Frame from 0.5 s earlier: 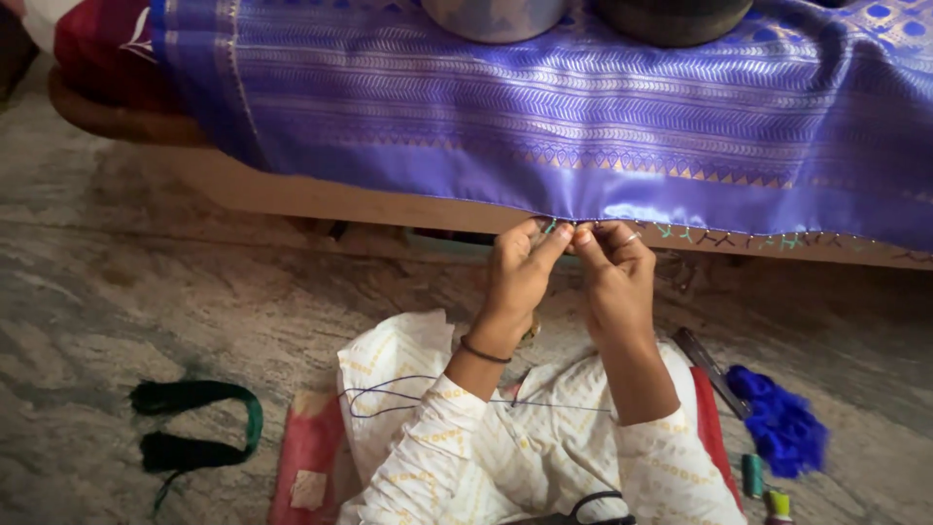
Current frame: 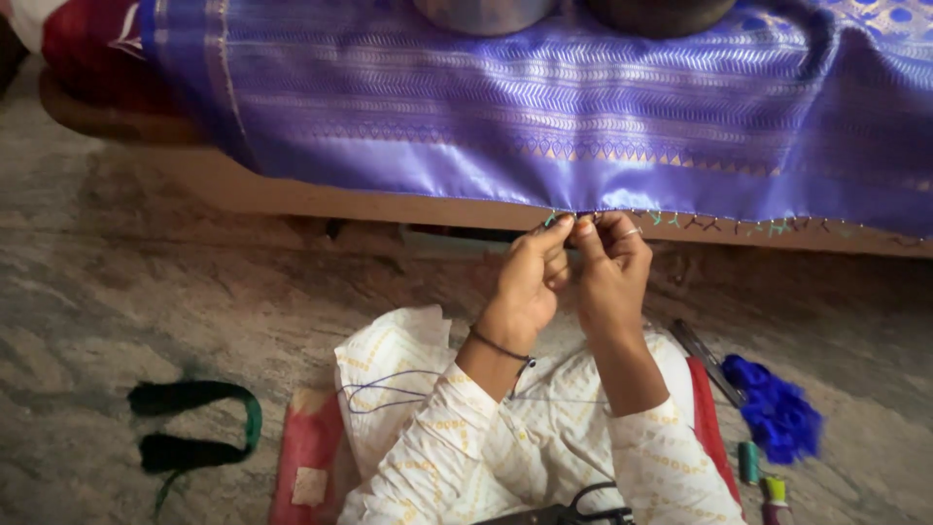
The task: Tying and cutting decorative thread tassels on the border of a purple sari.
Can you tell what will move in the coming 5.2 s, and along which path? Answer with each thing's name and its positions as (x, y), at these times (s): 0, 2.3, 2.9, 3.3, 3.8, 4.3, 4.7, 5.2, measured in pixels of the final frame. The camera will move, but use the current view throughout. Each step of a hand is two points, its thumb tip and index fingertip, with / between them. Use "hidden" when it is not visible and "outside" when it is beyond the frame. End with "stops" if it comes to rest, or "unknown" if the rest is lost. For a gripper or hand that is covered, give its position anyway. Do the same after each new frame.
teal thread spool: (748, 462) (748, 462) (748, 462) (748, 462) (754, 434) (758, 388) (727, 367) (648, 389)
left hand: (565, 218)/(570, 227) (308, 399)/(283, 370) (608, 414)/(605, 391) (570, 393)/(566, 380) (596, 416)/(594, 399) (693, 439)/(692, 392) (558, 352)/(562, 347) (597, 423)/(602, 399)
right hand: (582, 219)/(580, 223) (735, 460)/(745, 459) (817, 482)/(813, 475) outside (724, 430)/(755, 427) (733, 388)/(721, 373) (716, 353)/(694, 344) (640, 388)/(620, 371)

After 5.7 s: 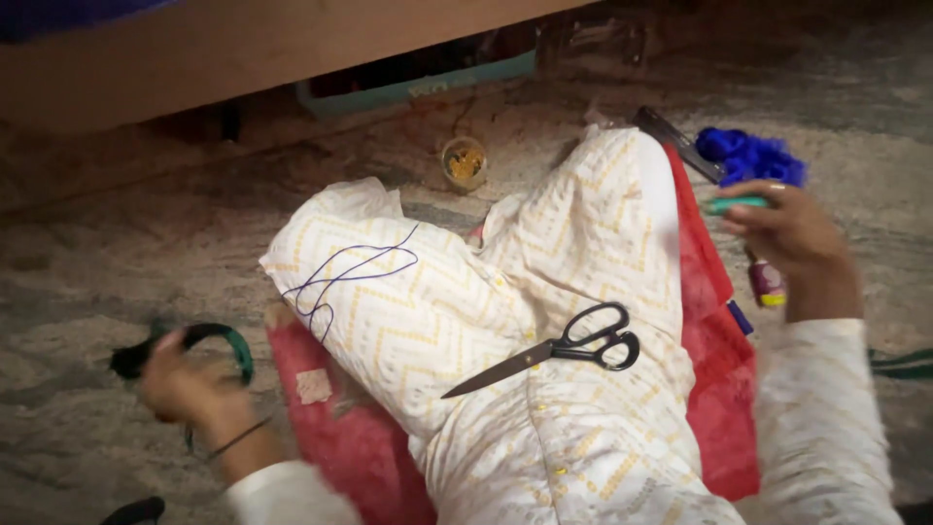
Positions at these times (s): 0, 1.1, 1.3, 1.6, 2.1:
teal thread spool: (735, 206) (585, 161) (660, 170) (724, 165) (563, 83)
left hand: (181, 343)/(187, 329) (468, 198)/(471, 208) (273, 261)/(274, 260) (210, 305)/(203, 310) (577, 170)/(568, 137)
right hand: (730, 212)/(721, 197) (585, 181)/(575, 168) (655, 186)/(645, 176) (734, 167)/(722, 157) (589, 92)/(574, 84)

